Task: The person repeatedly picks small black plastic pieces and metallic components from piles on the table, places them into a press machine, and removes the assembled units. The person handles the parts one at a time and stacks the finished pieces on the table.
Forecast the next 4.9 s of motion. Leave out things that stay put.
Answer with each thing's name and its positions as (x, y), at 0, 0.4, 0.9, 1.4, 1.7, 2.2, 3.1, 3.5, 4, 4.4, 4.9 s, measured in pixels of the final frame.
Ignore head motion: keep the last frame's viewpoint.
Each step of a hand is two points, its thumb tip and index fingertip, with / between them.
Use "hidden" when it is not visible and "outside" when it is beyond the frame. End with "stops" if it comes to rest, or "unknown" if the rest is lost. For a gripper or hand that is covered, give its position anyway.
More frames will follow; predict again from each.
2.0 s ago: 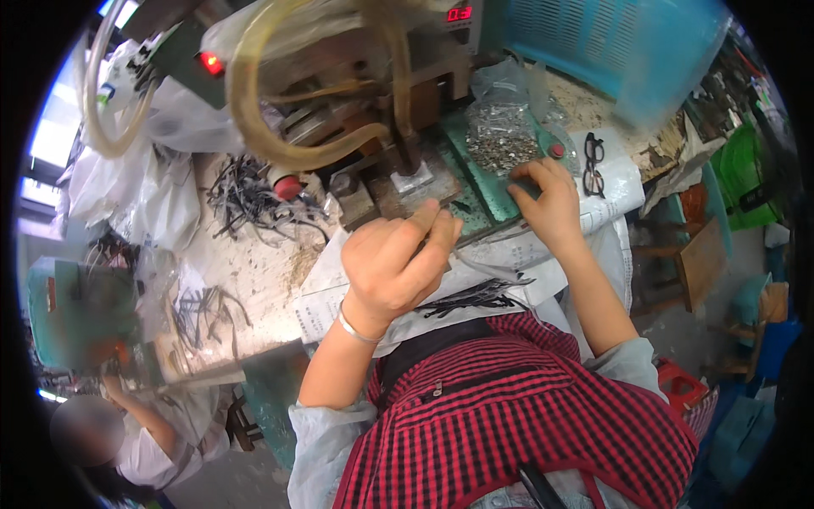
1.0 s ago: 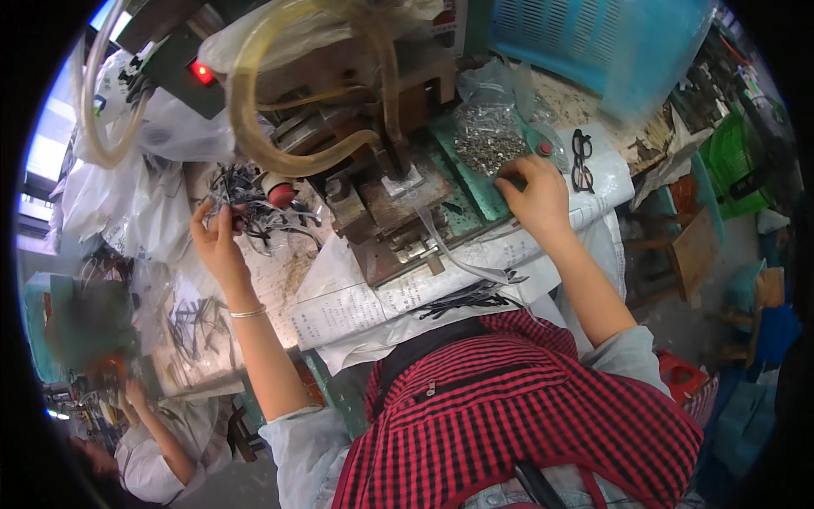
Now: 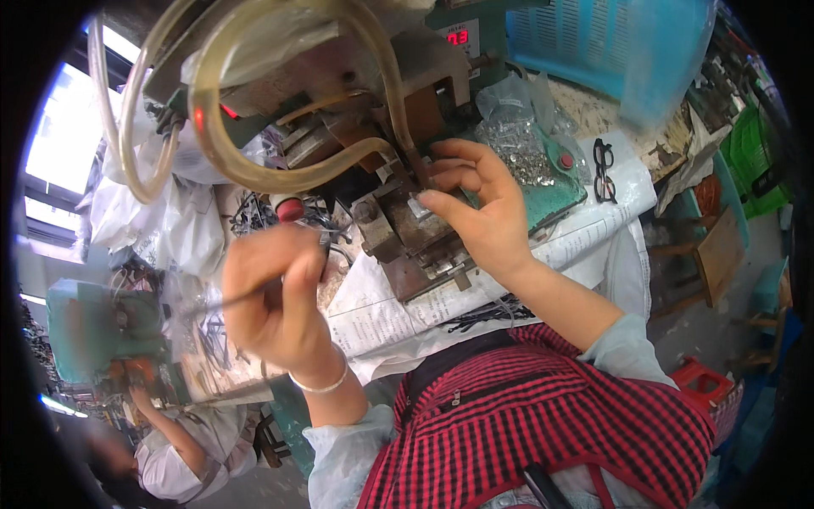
black eyeglass temple: (229, 302) (425, 330) (478, 279) (466, 265) (466, 265) (466, 265) hidden hidden hidden hidden hidden
translucent gray eyeglass temple: hidden hidden hidden hidden hidden hidden (476, 306) (485, 280) (467, 266) stops
left hand: (303, 234)/(299, 240) (419, 256)/(400, 257) (465, 236)/(460, 238) (354, 313)/(346, 308) (304, 263)/(304, 249) (317, 255)/(322, 243) (456, 265)/(445, 266) (462, 240)/(456, 250) (378, 310)/(376, 301) (324, 236)/(324, 227) (284, 242)/(280, 229)
right hand: (424, 200)/(437, 149) (477, 205)/(466, 162) (541, 169)/(540, 157) (541, 190)/(544, 187) (519, 167)/(514, 160) (515, 199)/(511, 186) (495, 195)/(483, 167) (543, 166)/(541, 158) (540, 195)/(543, 190) (529, 177)/(524, 168) (498, 183)/(494, 169)

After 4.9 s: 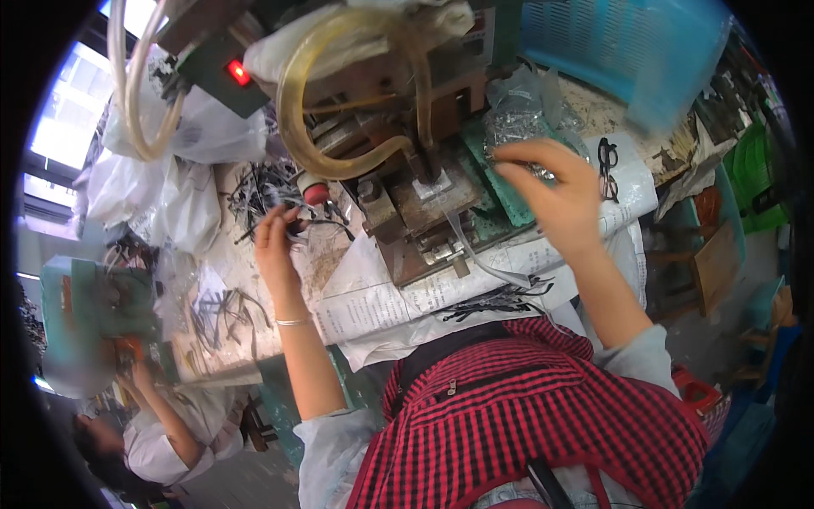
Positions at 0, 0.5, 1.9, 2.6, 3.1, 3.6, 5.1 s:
translucent gray eyeglass temple: hidden (210, 254) (471, 248) (471, 248) (471, 248) hidden hidden
translucent gray eyeglass temple: hidden hidden hidden hidden (314, 223) (513, 274) hidden
left hand: (284, 219)/(280, 206) (274, 222)/(284, 208) (357, 292)/(349, 284) (287, 254)/(290, 246) (270, 244)/(282, 237) (495, 263)/(489, 255) (344, 219)/(340, 213)
right hand: (506, 171)/(503, 157) (440, 177)/(457, 134) (540, 184)/(545, 182) (560, 192)/(556, 181) (443, 171)/(456, 128) (530, 188)/(522, 168) (532, 125)/(528, 118)

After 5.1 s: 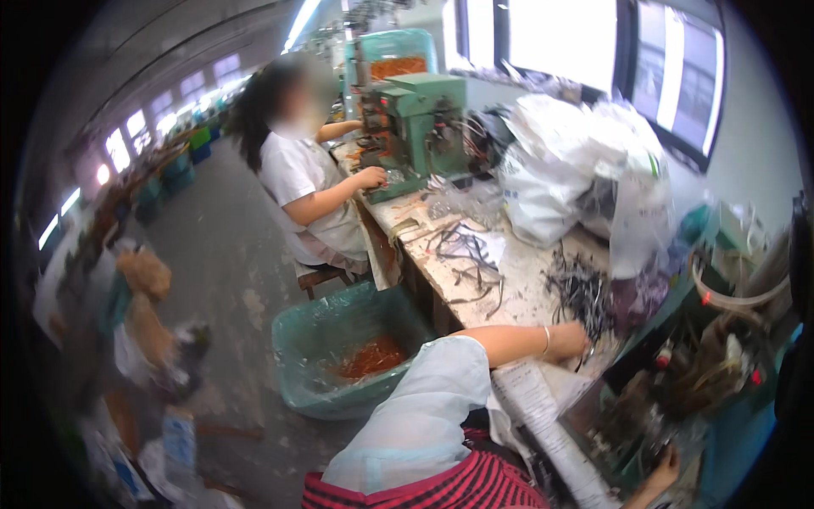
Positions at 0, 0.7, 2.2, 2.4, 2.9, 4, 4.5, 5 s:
black eyeglass temple: hidden hidden hidden hidden (537, 296) (631, 448) (627, 450) (637, 438)
left hand: (560, 350)/(563, 346) (590, 317)/(591, 321) (577, 408)/(590, 394) (555, 296)/(559, 285) (542, 316)/(544, 313) (628, 442)/(634, 438) (626, 442)/(632, 440) (562, 297)/(561, 292)
right hand: (666, 443)/(667, 439) (653, 411)/(665, 405) (649, 469)/(652, 466) (660, 459)/(663, 453) (644, 498)/(648, 495) (651, 440)/(671, 424) (635, 471)/(641, 468) (649, 467)/(653, 463)

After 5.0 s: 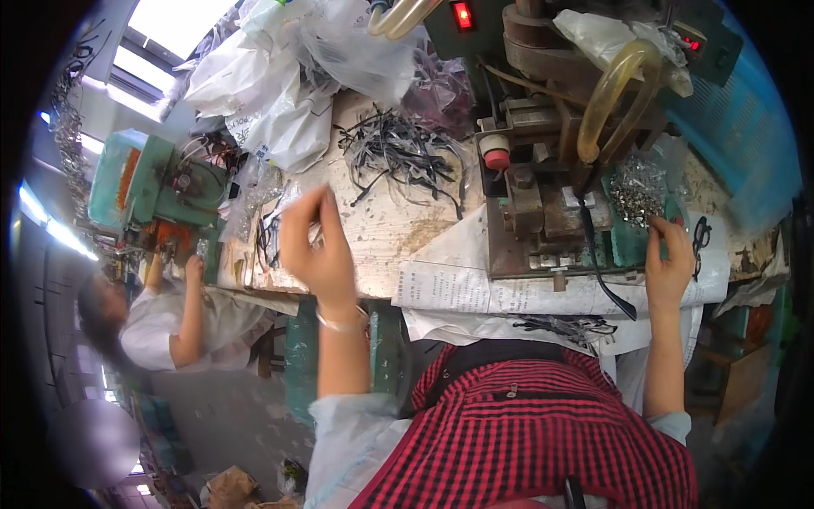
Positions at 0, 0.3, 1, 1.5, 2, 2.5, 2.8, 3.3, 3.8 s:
black eyeglass temple: hidden hidden (411, 191) (410, 219) hidden hidden hidden hidden hidden
pile of black and gray eyeglass temples: (398, 155) (398, 155) (398, 155) (398, 155) (398, 155) (424, 152) (433, 170) (417, 174) (417, 178)
left hand: (344, 195)/(339, 191) (378, 182)/(370, 181) (426, 188)/(434, 200) (466, 191)/(466, 199) (346, 121)/(352, 129) (395, 115)/(398, 120) (395, 139)/(396, 142) (381, 204)/(368, 199) (406, 250)/(407, 242)
right hand: (654, 229)/(655, 221) (644, 213)/(644, 204) (590, 186)/(606, 155) (579, 223)/(599, 163) (655, 229)/(672, 204) (693, 247)/(707, 242) (692, 232)/(704, 222) (640, 214)/(640, 203) (751, 243)/(761, 229)

